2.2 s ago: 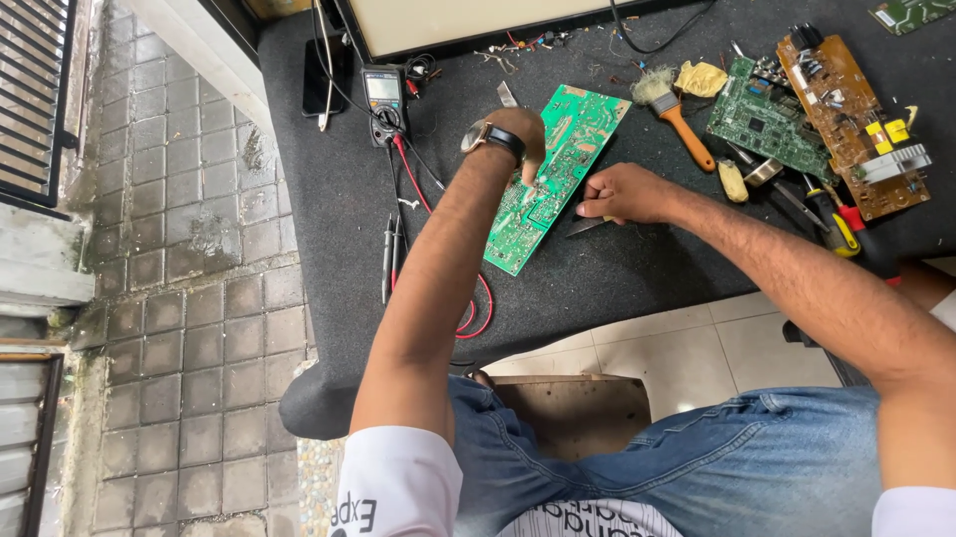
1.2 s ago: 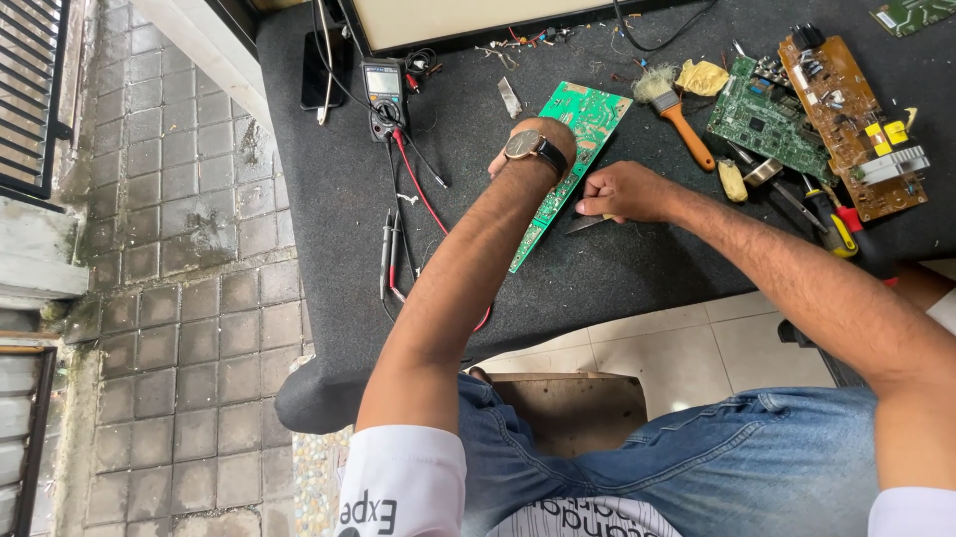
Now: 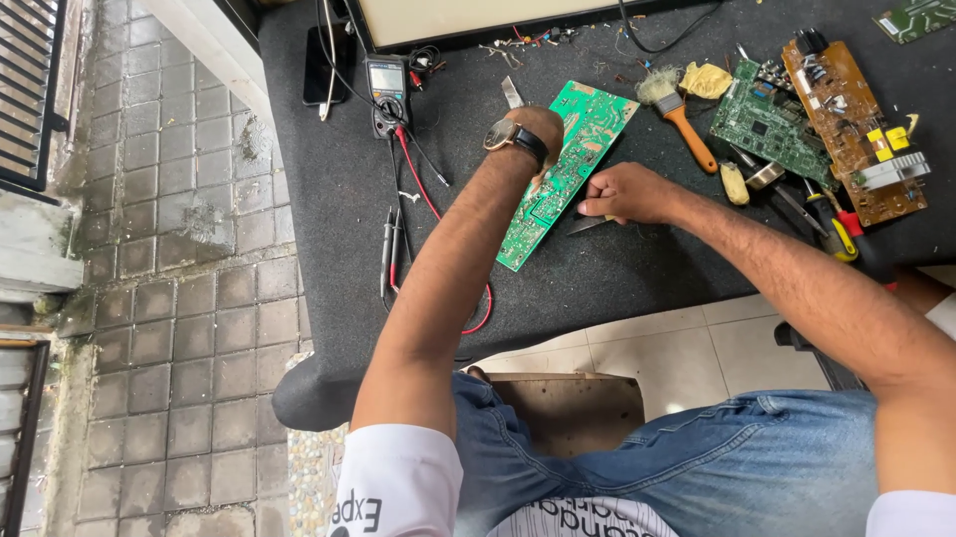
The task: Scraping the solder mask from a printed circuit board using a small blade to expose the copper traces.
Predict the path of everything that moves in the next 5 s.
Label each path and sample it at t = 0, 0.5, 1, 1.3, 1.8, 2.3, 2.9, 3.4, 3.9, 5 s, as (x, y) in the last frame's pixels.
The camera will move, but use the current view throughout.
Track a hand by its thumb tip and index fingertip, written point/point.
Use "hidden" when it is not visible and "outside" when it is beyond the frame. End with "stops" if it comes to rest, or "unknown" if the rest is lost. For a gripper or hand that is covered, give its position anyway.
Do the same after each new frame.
small scraping blade: (589, 224) (589, 224) (589, 225) (590, 224) (583, 222) (569, 185) (565, 189) (548, 196) (543, 193) (548, 188)
left hand: (540, 151)/(542, 148) (536, 141)/(538, 148) (539, 136)/(538, 143) (539, 138)/(537, 141) (527, 174)/(523, 168) (549, 148)/(522, 128) (547, 148)/(521, 156) stops
right hand: (583, 210)/(591, 214) (584, 212)/(591, 215) (584, 211)/(590, 215) (584, 211)/(589, 214) (596, 212)/(591, 210) (577, 219)/(571, 195) (591, 210)/(577, 185) (566, 219)/(553, 206) (564, 215)/(551, 199) (562, 192)/(560, 197)

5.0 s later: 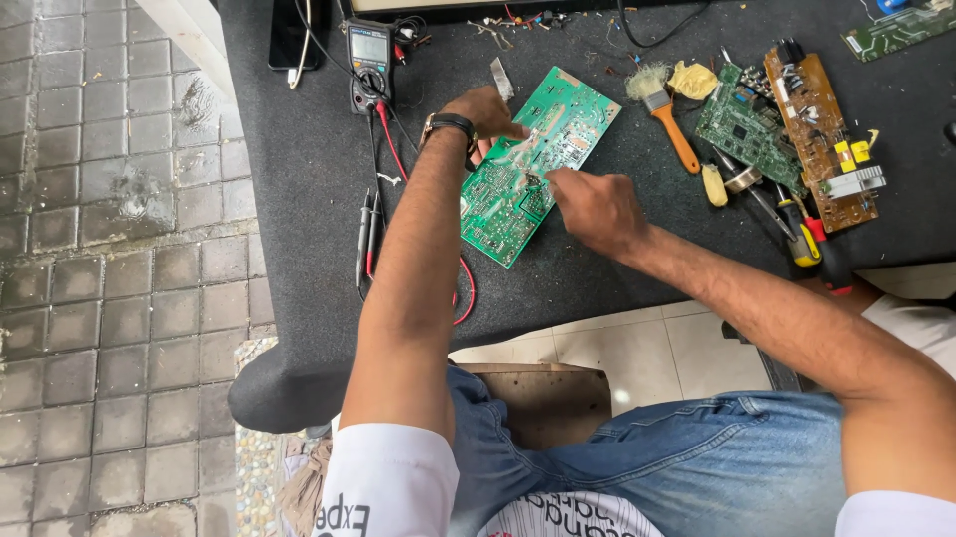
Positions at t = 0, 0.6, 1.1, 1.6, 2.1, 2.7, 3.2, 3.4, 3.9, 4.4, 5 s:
long bright green circuit board: (533, 166) (534, 167) (534, 167) (534, 166) (533, 168) (532, 164) (531, 166) (531, 168) (528, 167) (527, 166) (519, 184)
small scraping blade: (541, 178) (546, 177) (536, 184) (541, 175) (539, 180) (536, 175) (538, 180) (537, 181) (531, 181) (535, 173) (562, 140)
left hand: (528, 136)/(507, 139) (530, 136)/(508, 141) (528, 137)/(504, 142) (528, 136)/(507, 141) (522, 138)/(506, 143) (520, 136)/(504, 141) (523, 136)/(504, 143) (523, 137)/(502, 143) (518, 136)/(501, 141) (520, 135)/(500, 142) (543, 191)/(519, 139)
right hand: (556, 183)/(553, 188) (563, 185)/(556, 178) (560, 202)/(541, 195) (552, 183)/(551, 175) (556, 198)/(553, 197) (555, 193)/(549, 187) (559, 200)/(551, 191) (558, 198)/(546, 187) (558, 199)/(536, 190) (556, 180)/(548, 176) (578, 146)/(571, 167)

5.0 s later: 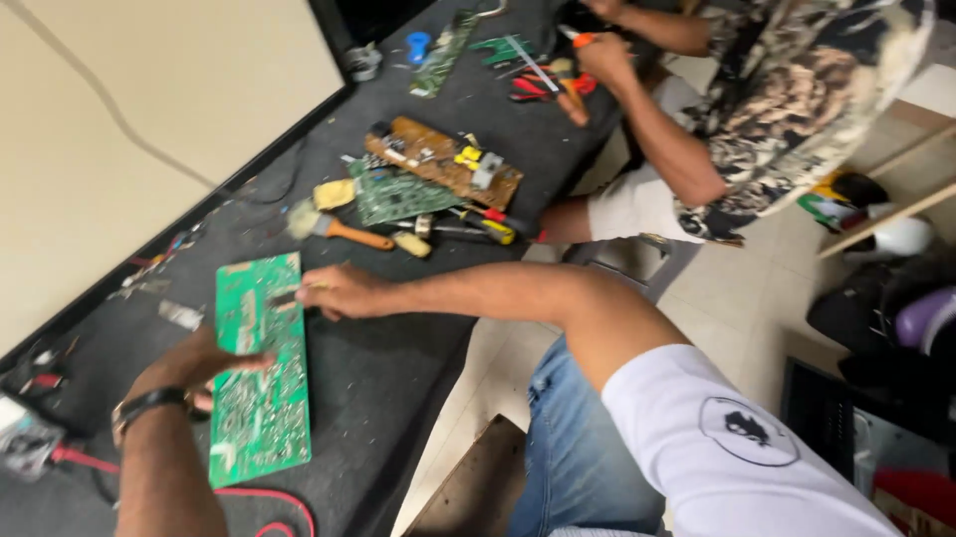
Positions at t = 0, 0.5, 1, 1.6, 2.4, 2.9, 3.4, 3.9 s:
long bright green circuit board: (261, 367) (277, 338) (267, 346) stops
small scraping blade: (282, 300) (304, 280) (293, 289) stops
left hand: (279, 360)/(239, 330) (281, 343)/(250, 320) (270, 349)/(237, 330) (272, 348)/(247, 343) (278, 344)/(228, 303) (281, 340)/(252, 314) (266, 349)/(233, 320) (273, 345)/(242, 330)
right hand: (298, 296)/(312, 310) (317, 280)/(341, 295) (309, 290)/(327, 302) stops

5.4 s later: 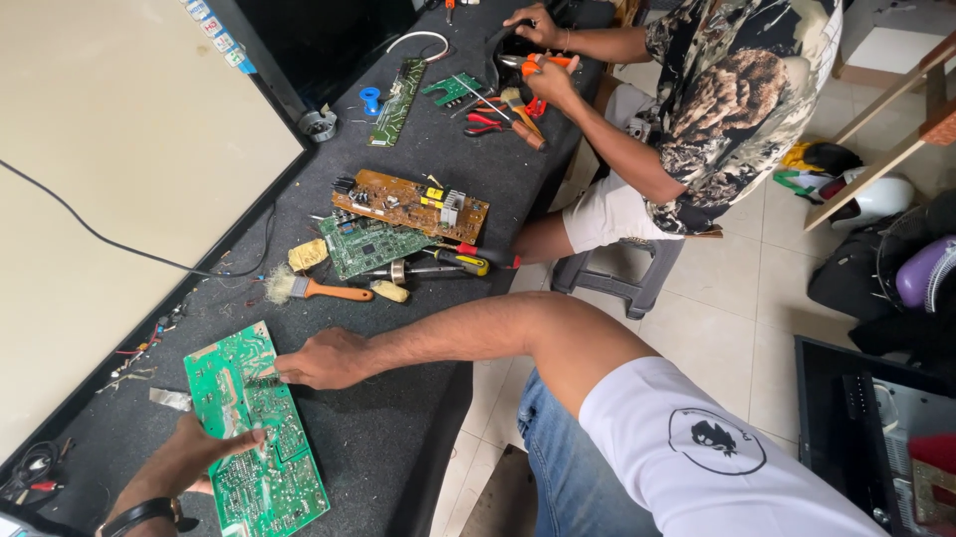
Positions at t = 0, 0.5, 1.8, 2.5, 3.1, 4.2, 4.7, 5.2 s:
long bright green circuit board: (254, 431) (250, 437) (254, 435) (253, 435) (252, 436) (250, 430) (248, 433) (230, 455)
small scraping blade: (264, 377) (260, 383) (262, 382) (261, 382) (261, 385) (259, 383) (260, 385) (247, 393)
left hand: (264, 431)/(194, 419) (257, 438)/(194, 421) (264, 431)/(195, 413) (258, 439)/(196, 419) (259, 435)/(199, 423) (266, 439)/(206, 422) (253, 443)/(205, 427) (253, 450)/(201, 410)
right hand: (285, 381)/(290, 375) (285, 383)/(295, 375) (285, 383)/(293, 371) (284, 383)/(291, 374) (284, 384)/(291, 375) (280, 372)/(282, 370) (280, 378)/(287, 371) (271, 388)/(269, 378)

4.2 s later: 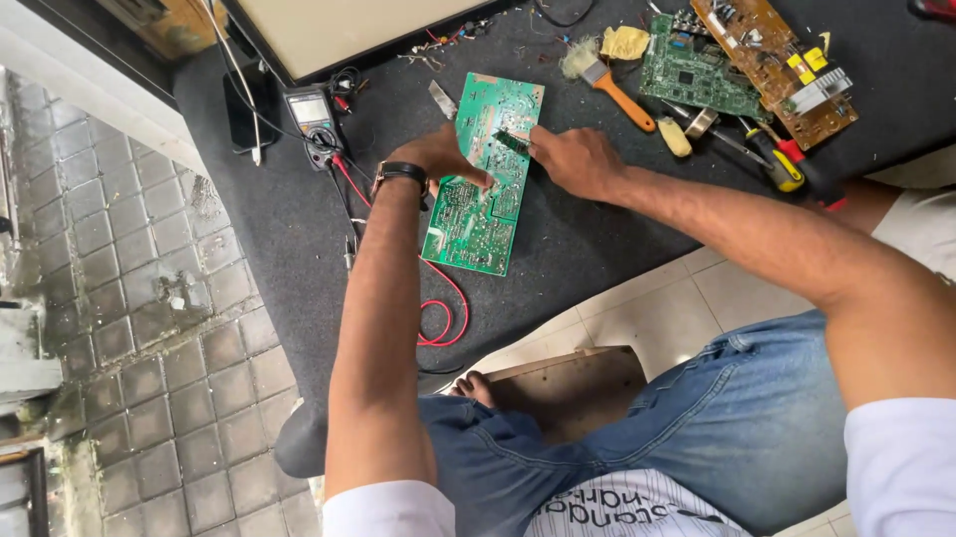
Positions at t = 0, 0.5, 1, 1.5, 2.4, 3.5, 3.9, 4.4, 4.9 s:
long bright green circuit board: (484, 175) (481, 175) (482, 182) (471, 189) (478, 195) stops
left hand: (495, 191)/(456, 142) (486, 186)/(452, 146) (506, 192)/(480, 128) (488, 189)/(441, 139) (488, 190)/(451, 138) (490, 189)/(454, 146) (494, 190)/(460, 132) (497, 192)/(454, 135) (488, 194)/(451, 135)
right hand: (535, 146)/(535, 145) (532, 151)/(537, 150) (521, 153)/(523, 144) (517, 162)/(524, 155) (522, 163)/(532, 157) stops

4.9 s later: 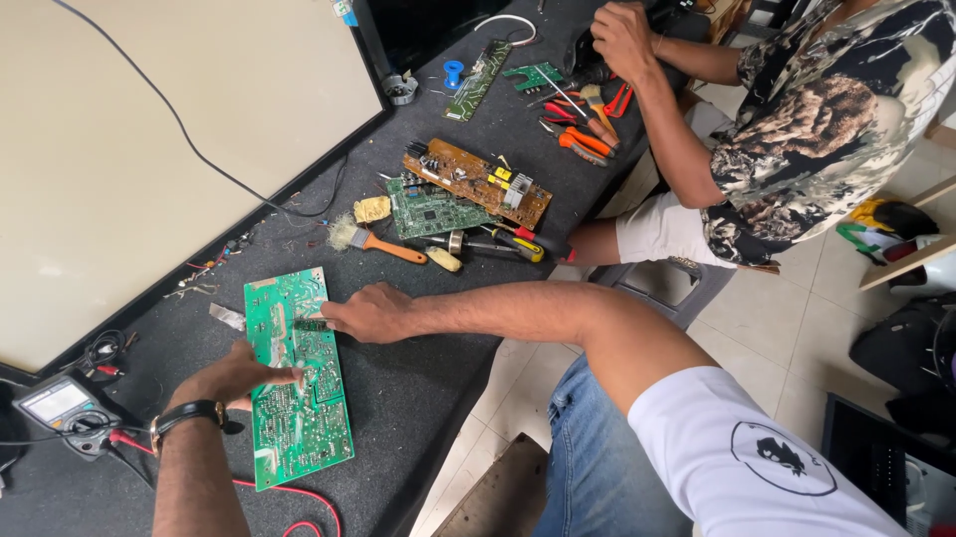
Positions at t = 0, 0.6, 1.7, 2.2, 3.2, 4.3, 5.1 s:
left hand: (302, 377)/(245, 342) (301, 372)/(244, 340) (296, 374)/(245, 346) (291, 369)/(252, 347) (271, 341)/(266, 371) (272, 342)/(269, 367) (271, 342)/(270, 364)

